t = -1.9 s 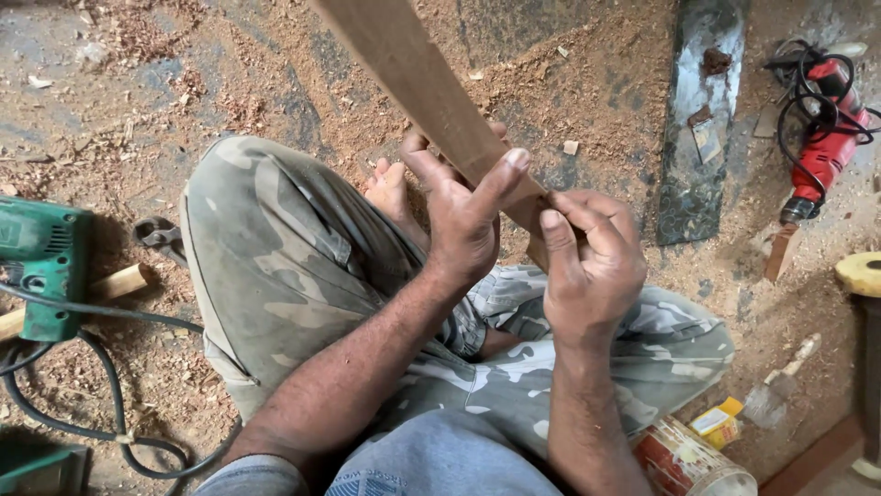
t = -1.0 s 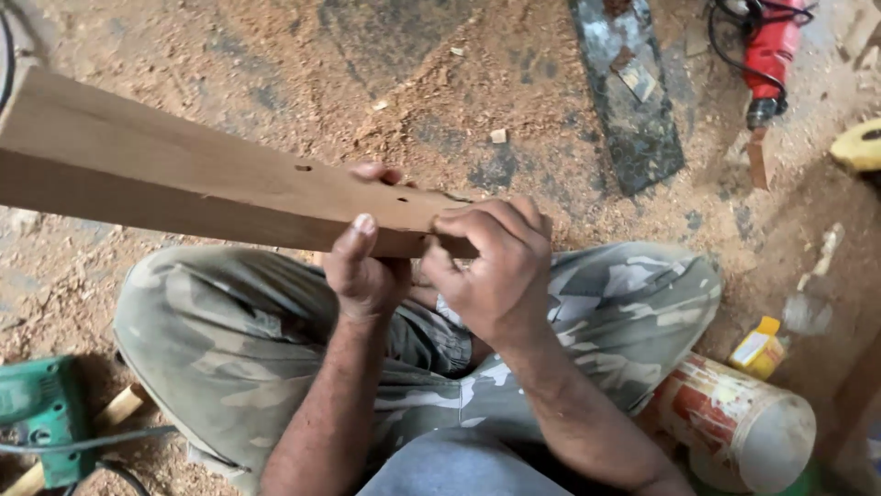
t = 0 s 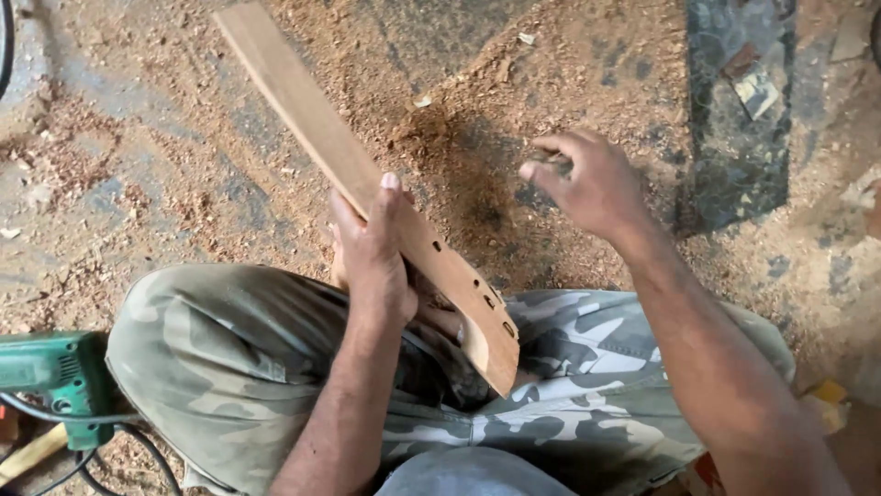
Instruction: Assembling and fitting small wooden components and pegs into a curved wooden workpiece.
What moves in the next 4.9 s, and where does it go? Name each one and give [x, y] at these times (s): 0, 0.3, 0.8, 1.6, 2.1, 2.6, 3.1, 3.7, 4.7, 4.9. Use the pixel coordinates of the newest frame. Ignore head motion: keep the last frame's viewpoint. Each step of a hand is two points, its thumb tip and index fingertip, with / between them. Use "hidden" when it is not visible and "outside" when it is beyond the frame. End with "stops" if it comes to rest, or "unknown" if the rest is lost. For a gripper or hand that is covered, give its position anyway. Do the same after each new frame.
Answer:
curved wooden workpiece with holes: [369, 193] [395, 173] [408, 187] [404, 187] [391, 231] [394, 220] [61, 288] [46, 234] [138, 237] [177, 209]
thin wooden sliver: [548, 160] hidden hidden hidden hidden hidden hidden hidden [450, 149] [459, 175]
left hand: [390, 181]/[364, 173] [379, 167]/[382, 157] [410, 177]/[403, 162] [370, 191]/[425, 179] [308, 235]/[450, 205] [326, 242]/[430, 213] outside/[83, 263] outside/[54, 203] [50, 272]/[122, 207] [83, 244]/[167, 207]
right hand: [524, 186]/[530, 159] [466, 330]/[459, 266] [467, 325]/[452, 271] [441, 363]/[488, 275] [469, 458]/[494, 375] [498, 432]/[482, 346] [565, 156]/[547, 143] outside [449, 155]/[451, 147] [453, 184]/[447, 171]

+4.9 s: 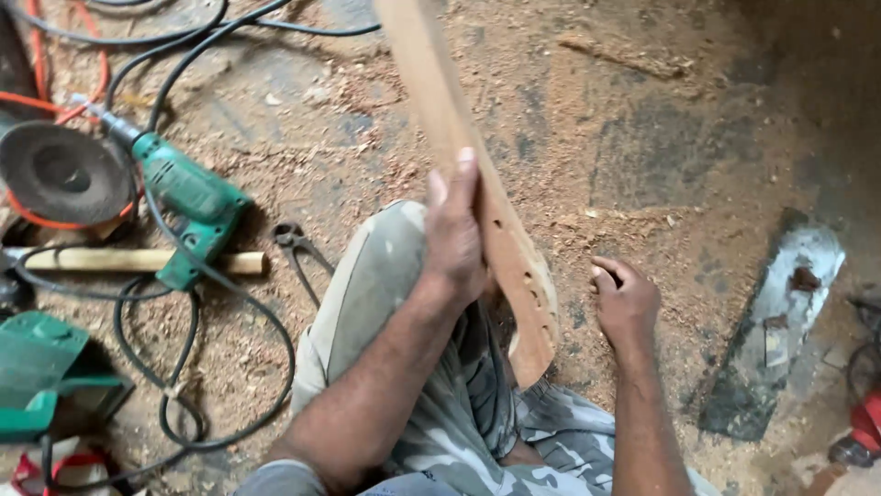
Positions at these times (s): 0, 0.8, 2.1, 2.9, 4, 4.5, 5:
curved wooden workpiece with holes: [475, 172] [556, 215] [574, 219] [574, 219] [560, 206] [568, 208] [601, 215]
thin wooden sliver: [600, 269] hidden [537, 274] [561, 295] hidden hidden hidden
small dark wooden peg: hidden hidden [327, 167] [550, 286] hidden hidden hidden
left hand: [462, 158]/[467, 166] [593, 243]/[525, 216] [313, 168]/[321, 165] [544, 281]/[551, 254] [559, 194]/[560, 186] [562, 195]/[563, 192] [584, 206]/[616, 208]
right hand: [594, 272]/[591, 261] [561, 321]/[604, 274] [548, 290]/[549, 267] [567, 310]/[569, 290] [603, 240]/[607, 232] [603, 237]/[605, 235] [599, 277]/[618, 283]

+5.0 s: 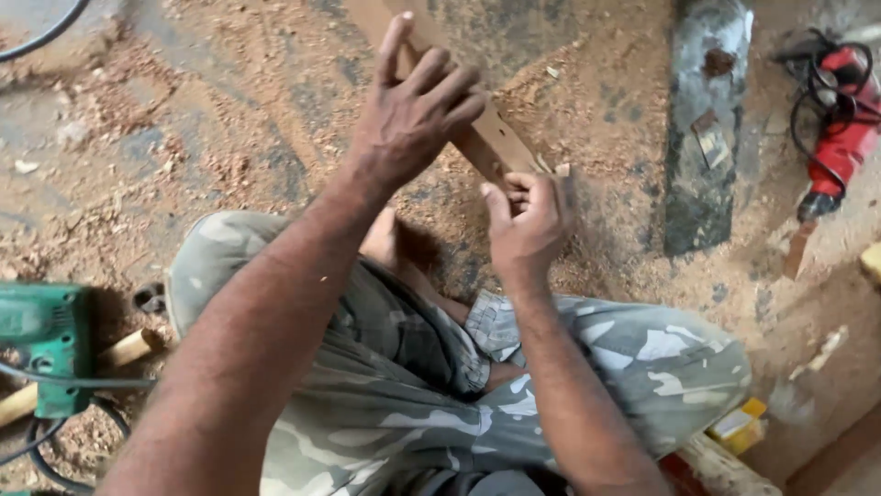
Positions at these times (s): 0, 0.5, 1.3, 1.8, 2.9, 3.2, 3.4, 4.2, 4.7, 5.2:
curved wooden workpiece with holes: [461, 117] [462, 132] [450, 157] [439, 155] [442, 156] [444, 154] [446, 155] [450, 165] [447, 186] [457, 155]
left hand: [443, 114]/[474, 101] [444, 134]/[452, 143] [419, 146]/[442, 136] [427, 161]/[430, 139] [427, 164]/[439, 135] [432, 156]/[442, 134] [435, 155]/[445, 136] [433, 164]/[452, 150] [427, 181]/[458, 168] [474, 165]/[509, 176]
right hand: [492, 185]/[513, 182] [509, 196]/[495, 195] [478, 182]/[494, 175] [468, 166]/[485, 164] [499, 147]/[501, 148] [494, 155]/[498, 155] [489, 157]/[494, 156] [581, 215]/[584, 201] [593, 216]/[597, 204] [610, 202]/[609, 196]

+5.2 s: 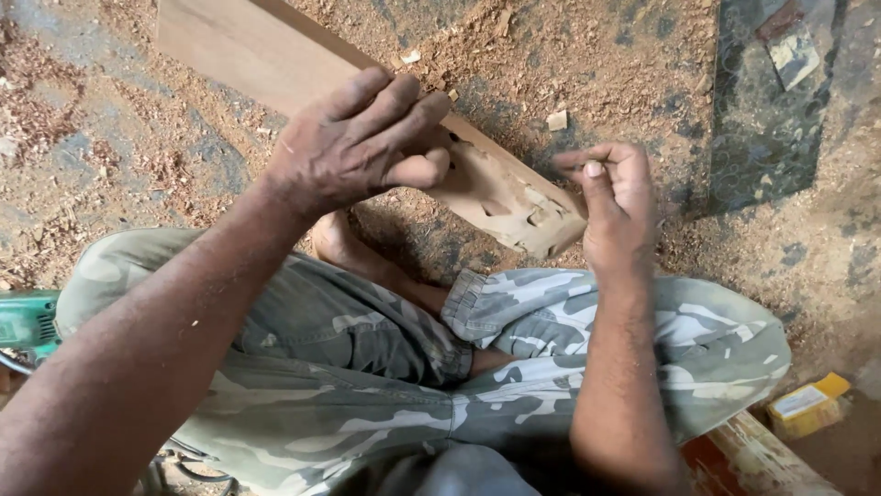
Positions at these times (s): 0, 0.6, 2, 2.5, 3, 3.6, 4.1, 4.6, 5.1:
curved wooden workpiece with holes: [372, 124] [402, 139] [366, 225] [341, 272] [384, 221] [408, 173] [425, 197] [416, 193] [415, 199]
thin wooden sliver: [573, 169] [525, 241] [462, 380] [443, 463] [437, 353] [416, 305] [415, 326] [414, 349] [411, 350]
left hand: [402, 133]/[438, 147] [302, 151]/[418, 106] [248, 190]/[421, 174] [207, 220]/[410, 223] [295, 238]/[379, 146] [326, 138]/[408, 131] [359, 133]/[412, 150] [328, 136]/[369, 149] [361, 142]/[379, 135]
right hand: [591, 164]/[592, 155] [531, 249]/[526, 233] [465, 398]/[480, 381] [452, 475]/[473, 476] [441, 361]/[454, 354] [422, 311]/[434, 297] [499, 255]/[509, 242] [426, 346]/[433, 358] [405, 364]/[418, 339]

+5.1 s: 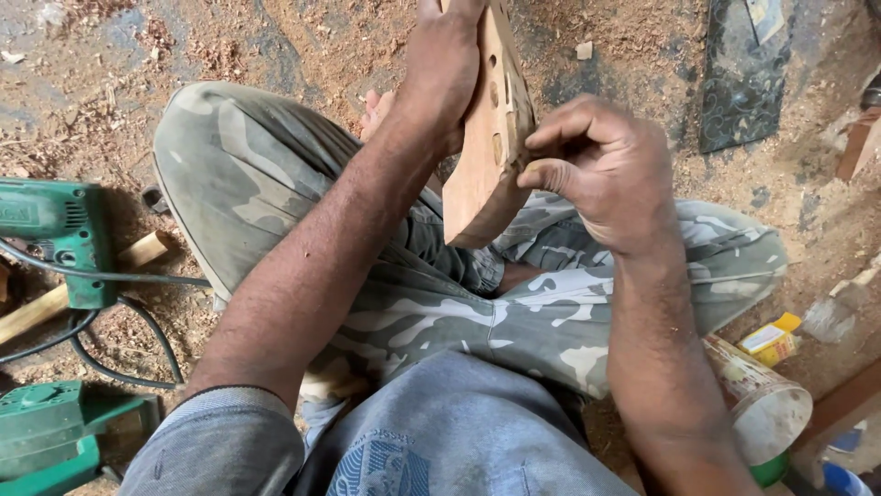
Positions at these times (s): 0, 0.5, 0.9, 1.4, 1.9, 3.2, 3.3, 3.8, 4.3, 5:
curved wooden workpiece with holes: [496, 69] [502, 54] [490, 34] [453, 21] [440, 2] outside outside outside outside outside
thin wooden sliver: [527, 156] hidden hidden hidden hidden [551, 160] [549, 167] [567, 204] [584, 241] [554, 131]
left hand: outside/[463, 12] outside outside outside outside outside outside outside outside [501, 5]/outside
right hand: [521, 170]/[535, 145] [538, 161]/[546, 145] [507, 156]/[540, 111] [488, 162]/[521, 116] [495, 108]/[518, 79] [531, 167]/[489, 129] [525, 179]/[476, 140] [520, 218]/[483, 186] [599, 248]/[606, 230] [562, 140]/[581, 133]

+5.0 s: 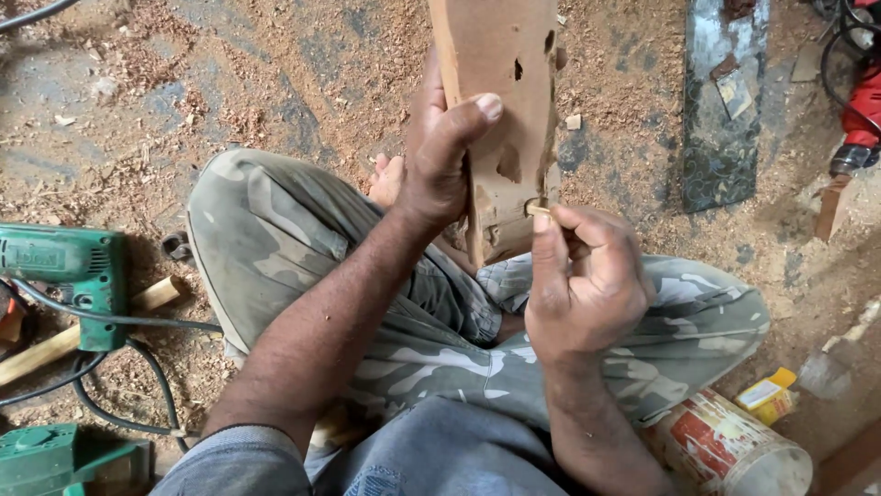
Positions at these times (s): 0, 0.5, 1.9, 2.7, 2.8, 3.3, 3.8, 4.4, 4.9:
curved wooden workpiece with holes: [498, 69] [492, 71] [471, 69] [462, 56] [458, 57] [472, 61] [471, 59] [475, 62] [463, 76]
thin wooden sliver: [538, 209] [540, 191] [531, 184] hidden hidden hidden [519, 178] [515, 184] [565, 181]
left hand: [491, 112]/[496, 32] [490, 101]/[485, 48] [477, 91]/[463, 53] [479, 90]/[457, 42] [480, 96]/[455, 43] [491, 110]/[457, 27] [469, 71]/[468, 45] [472, 77]/[473, 53] [493, 74]/[415, 11]
right hand: [545, 218]/[562, 212] [545, 198]/[554, 181] [533, 194]/[530, 179] [519, 186]/[531, 162] [517, 186]/[527, 168] [527, 184]/[526, 182] [516, 192]/[522, 164] [519, 189]/[530, 180] [575, 183]/[584, 170]

